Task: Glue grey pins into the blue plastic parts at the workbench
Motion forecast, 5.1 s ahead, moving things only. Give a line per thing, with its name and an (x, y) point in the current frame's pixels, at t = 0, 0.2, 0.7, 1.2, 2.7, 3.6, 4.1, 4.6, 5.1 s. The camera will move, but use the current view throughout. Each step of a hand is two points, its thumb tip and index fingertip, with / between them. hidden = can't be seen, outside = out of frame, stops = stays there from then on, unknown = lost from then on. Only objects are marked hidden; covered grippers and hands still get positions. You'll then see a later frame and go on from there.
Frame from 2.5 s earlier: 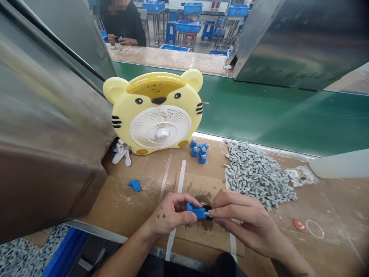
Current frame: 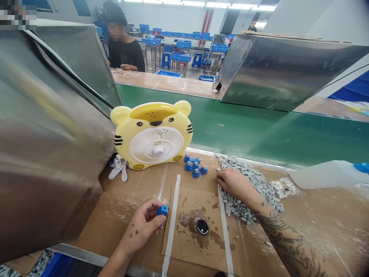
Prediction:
blue plastic part: (163, 211) (170, 212) (181, 215) (185, 225) (182, 220) (188, 228) (183, 228) (190, 242) (187, 237)
small grey pin: hidden hidden (223, 213) (219, 230) (205, 227) (191, 228) (194, 234) hidden hidden
left hand: (166, 214)/(163, 213) (178, 216)/(177, 209) (187, 221)/(187, 212) (185, 224)/(191, 216) (179, 211)/(184, 220) (182, 213)/(192, 228) (183, 213)/(190, 215) (185, 229)/(196, 242) (181, 224)/(194, 230)
right hand: (219, 179)/(220, 183) (220, 179)/(218, 181) (223, 217)/(221, 212) (220, 232)/(215, 226) (211, 229)/(207, 226) (195, 229)/(189, 229) (200, 242)/(197, 241) (196, 253)/(201, 269) (190, 246)/(196, 261)

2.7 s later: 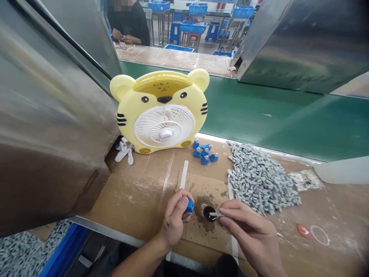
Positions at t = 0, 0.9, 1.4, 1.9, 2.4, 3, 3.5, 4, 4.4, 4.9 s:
blue plastic part: (189, 205) (196, 215) (192, 218) (200, 236) (196, 229) (188, 255) (190, 238) (199, 241) (197, 244) (198, 246)
small grey pin: (214, 215) (201, 216) (203, 221) hidden hidden (199, 256) (206, 243) (206, 240) (210, 246) (209, 247)
left hand: (187, 196)/(191, 205) (190, 199)/(200, 214) (192, 200)/(199, 202) (194, 217)/(205, 231) (189, 211)/(204, 217) (185, 236)/(201, 230) (197, 230)/(202, 223) (194, 220)/(204, 233) (183, 224)/(202, 222) (204, 239)/(208, 235)
right hand: (221, 217)/(217, 214) (204, 217)/(199, 218) (210, 231)/(207, 229) (205, 241)/(209, 255) (199, 233)/(204, 247) (204, 265)/outside (213, 250)/(222, 268) (217, 247)/(219, 267) (218, 251)/(224, 268) (216, 247)/(222, 264)

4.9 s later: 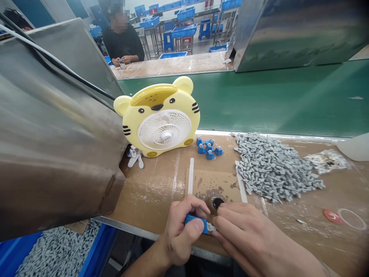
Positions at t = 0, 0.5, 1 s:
small grey pin: (210, 228) (207, 226) (196, 214)
left hand: (204, 220)/(210, 219) (198, 224)/(220, 227) (175, 200)/(203, 216)
right hand: (217, 227)/(226, 243) (211, 223)/(232, 237) (213, 225)/(223, 243)

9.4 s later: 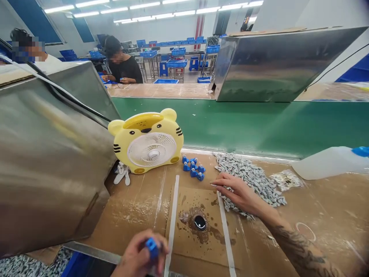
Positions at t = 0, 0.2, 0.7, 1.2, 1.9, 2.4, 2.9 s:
blue plastic part: hidden (186, 223) (179, 222) (178, 227) (178, 222) (186, 227) (190, 229)
small grey pin: (214, 185) (220, 203) (204, 223) (198, 221) (198, 220) (196, 228) (200, 231)
right hand: (217, 186)/(210, 186) (223, 201)/(215, 201) (214, 225)/(205, 225) (205, 223)/(201, 229) (206, 223)/(201, 226) (201, 231)/(197, 229) (201, 231)/(198, 231)

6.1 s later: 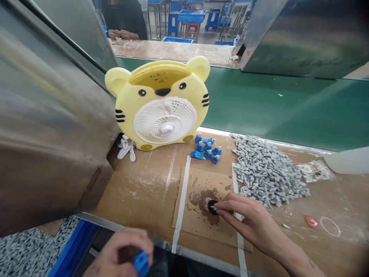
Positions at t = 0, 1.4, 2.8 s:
blue plastic part: hidden (199, 209) (215, 225)
small grey pin: (214, 208) (224, 209) (226, 224)
right hand: (219, 208)/(214, 210) (236, 212)/(230, 215) (234, 225)/(227, 225)

